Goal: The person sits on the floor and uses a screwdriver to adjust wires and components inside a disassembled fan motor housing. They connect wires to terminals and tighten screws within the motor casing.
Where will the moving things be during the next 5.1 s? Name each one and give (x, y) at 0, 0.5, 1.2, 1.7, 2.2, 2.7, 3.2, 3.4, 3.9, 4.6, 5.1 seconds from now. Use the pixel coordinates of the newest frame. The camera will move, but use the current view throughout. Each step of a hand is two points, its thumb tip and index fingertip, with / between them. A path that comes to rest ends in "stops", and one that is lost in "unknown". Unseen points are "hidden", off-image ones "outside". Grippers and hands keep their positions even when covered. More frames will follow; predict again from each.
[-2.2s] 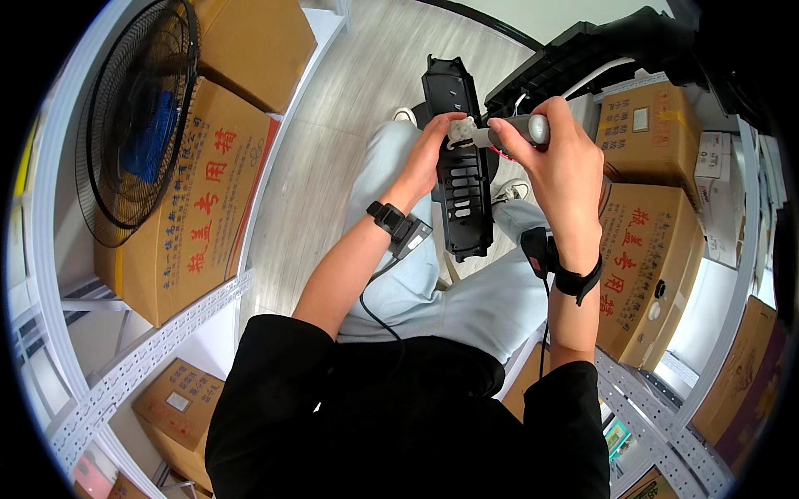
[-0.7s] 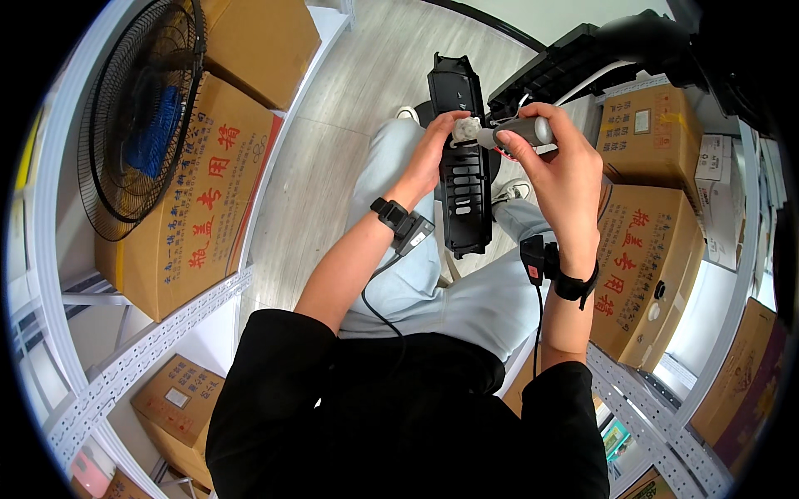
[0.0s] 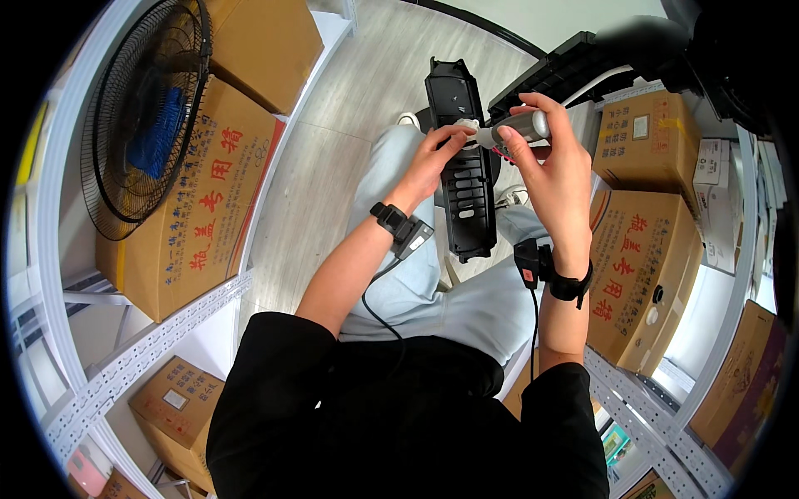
gray-handled screwdriver: (509, 130) (512, 128) (515, 138) (535, 121) (525, 125) (529, 127) (520, 131) (516, 131) (544, 153) (541, 170) (539, 165)
left hand: (460, 134)/(472, 133) (467, 146)/(470, 139) (456, 128)/(470, 127) (445, 122)/(467, 131) (446, 123)/(469, 134) (447, 124)/(470, 135) (448, 124)/(470, 134) (449, 124)/(471, 134) (448, 125)/(466, 130) (459, 135)/(466, 131) (461, 136)/(467, 131)
right hand: (505, 129)/(525, 101) (507, 126)/(529, 91) (514, 142)/(536, 120) (539, 129)/(565, 120) (527, 131)/(552, 124) (532, 136)/(556, 130) (523, 140)/(548, 134) (523, 140)/(547, 133) (559, 165)/(582, 160) (558, 183)/(580, 178) (550, 184)/(575, 168)

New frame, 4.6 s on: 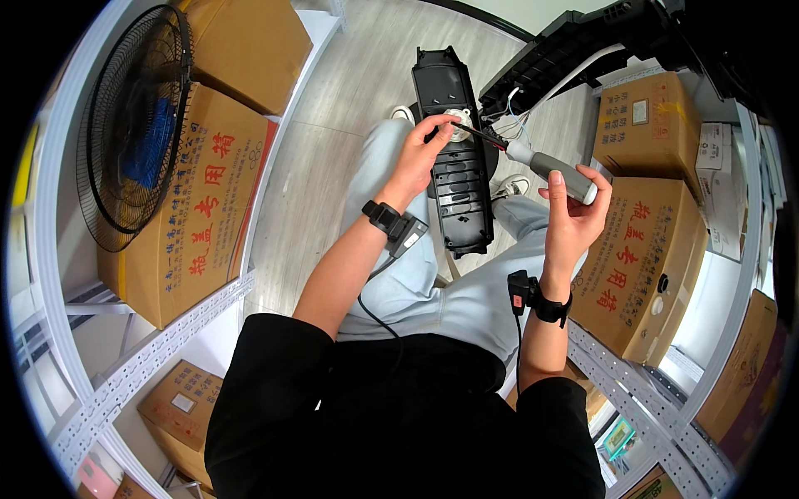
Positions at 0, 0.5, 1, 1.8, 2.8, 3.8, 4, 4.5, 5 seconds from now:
gray-handled screwdriver: (536, 160) (532, 155) (549, 138) (533, 132) (526, 117) (522, 114) (519, 111) stops
left hand: (450, 127)/(457, 122) (452, 128)/(459, 123) (459, 133)/(455, 107) stops
right hand: (553, 173)/(577, 167) (545, 175)/(571, 157) (560, 154)/(580, 137) (543, 145)/(563, 126) (516, 114)/(557, 98) (517, 104)/(540, 82) (524, 105)/(544, 82) (520, 100)/(541, 66) (519, 103)/(539, 76)

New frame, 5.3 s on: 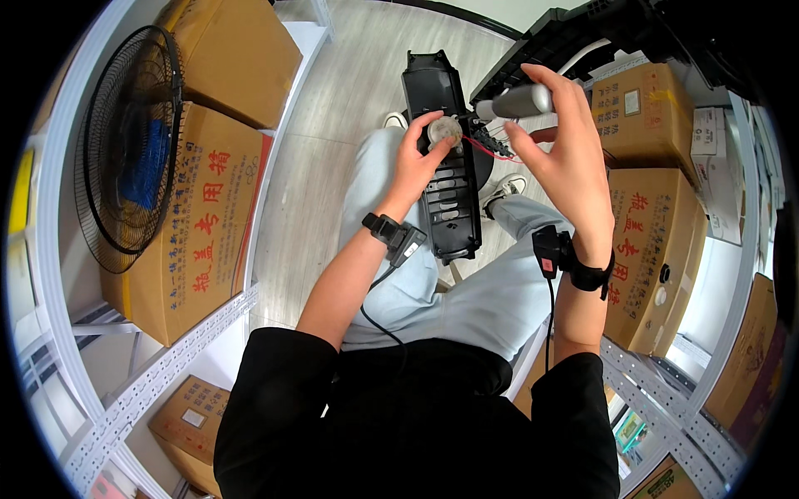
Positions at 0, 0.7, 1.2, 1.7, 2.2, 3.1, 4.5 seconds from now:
gray-handled screwdriver: (506, 106) (505, 112) (505, 112) (508, 114) (506, 112) (504, 107) (489, 148)
right hand: (517, 112)/(527, 75) (509, 117)/(525, 71) (508, 119)/(521, 78) (512, 124)/(519, 83) (515, 118)/(526, 80) (506, 110)/(520, 78) (501, 160)/(515, 123)

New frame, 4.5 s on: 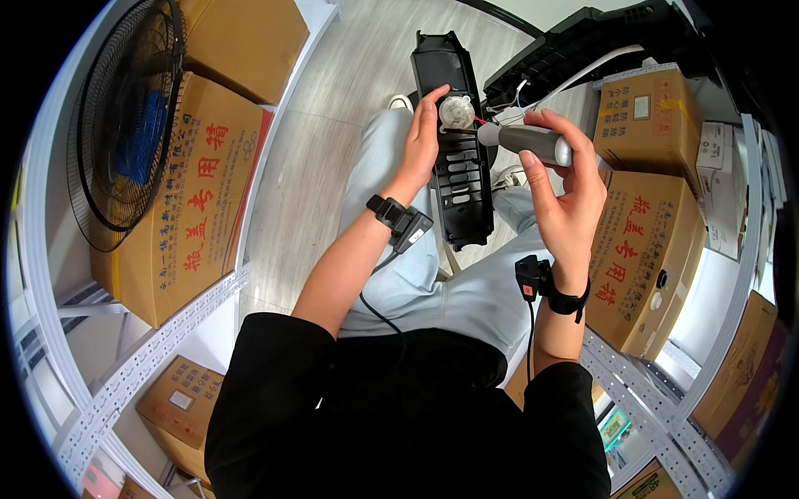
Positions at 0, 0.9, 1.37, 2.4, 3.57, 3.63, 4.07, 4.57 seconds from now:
gray-handled screwdriver: (512, 138) (490, 133) (547, 145) (558, 173) (553, 176) (553, 177) (558, 183) (559, 188)
left hand: (428, 101)/(449, 89) (431, 102)/(451, 89) (452, 115)/(449, 94) unknown
right hand: (523, 152)/(541, 115) (499, 149)/(501, 106) (563, 172)/(586, 148) (582, 193)/(606, 178) (577, 195)/(601, 178) (577, 195)/(601, 178) (583, 197)/(610, 179) (586, 199)/(616, 180)

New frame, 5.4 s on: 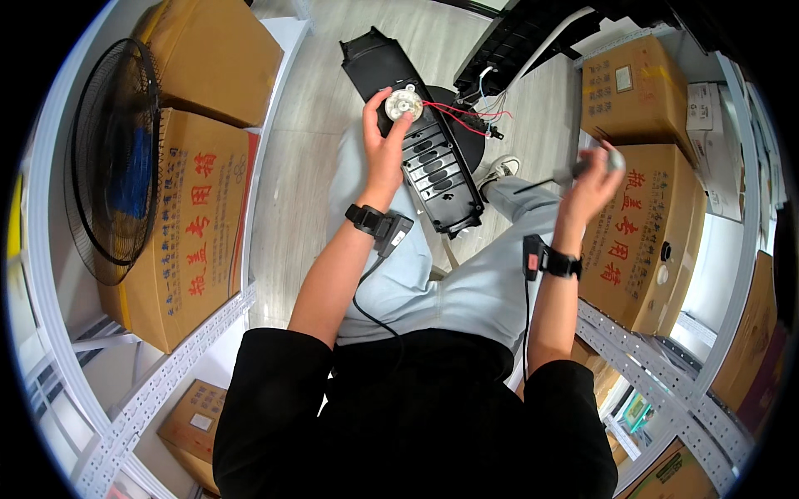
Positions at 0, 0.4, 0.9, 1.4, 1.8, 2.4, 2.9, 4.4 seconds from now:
gray-handled screwdriver: (574, 172) (497, 133) (502, 135) (501, 121) (484, 125) (527, 150) (520, 177) (458, 180)
long black slotted housing panel: (416, 133) (407, 130) (400, 129) (405, 127) (404, 127) (405, 124) (404, 117) (399, 115)
round white timer with red wires: (403, 106) (391, 104) (383, 103) (389, 103) (389, 104) (389, 100) stops
wired push-button switch block: (482, 125) (482, 125) (482, 125) (482, 117) (467, 115) (503, 153) (463, 158) (432, 140)
left hand: (409, 114)/(389, 90) (395, 112)/(368, 86) (389, 112)/(347, 86) (391, 113)/(348, 87) (393, 114)/(351, 87) (392, 109)/(345, 89) (387, 102)/(366, 86) (402, 113)/(387, 90)
right hand: (600, 151)/(602, 143) (496, 139)/(505, 127) (500, 145)/(510, 129) (500, 131)/(503, 108) (481, 133)/(487, 122) (519, 163)/(526, 159) (495, 182)/(501, 169) (452, 187)/(461, 163)

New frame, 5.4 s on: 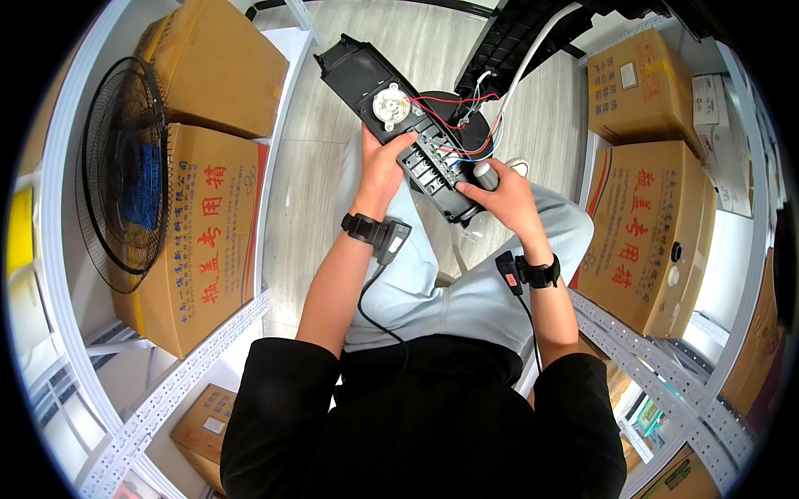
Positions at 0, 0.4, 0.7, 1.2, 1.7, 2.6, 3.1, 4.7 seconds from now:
gray-handled screwdriver: (486, 178) (482, 178) (486, 182) (567, 182) (437, 117) (486, 140) (487, 142) (493, 162)
left hand: (413, 134)/(395, 103) (417, 135)/(394, 103) (375, 114)/(388, 97) (367, 112)/(392, 99) (369, 113)/(395, 103) (385, 116)/(391, 104) (390, 116)/(392, 108) (394, 117)/(387, 104)
right hand: (463, 186)/(480, 168) (464, 190)/(482, 166) (467, 189)/(481, 169) (541, 198)/(572, 166) (427, 133)/(442, 106) (513, 146)/(505, 130) (511, 147)/(504, 132) (495, 176)/(517, 157)

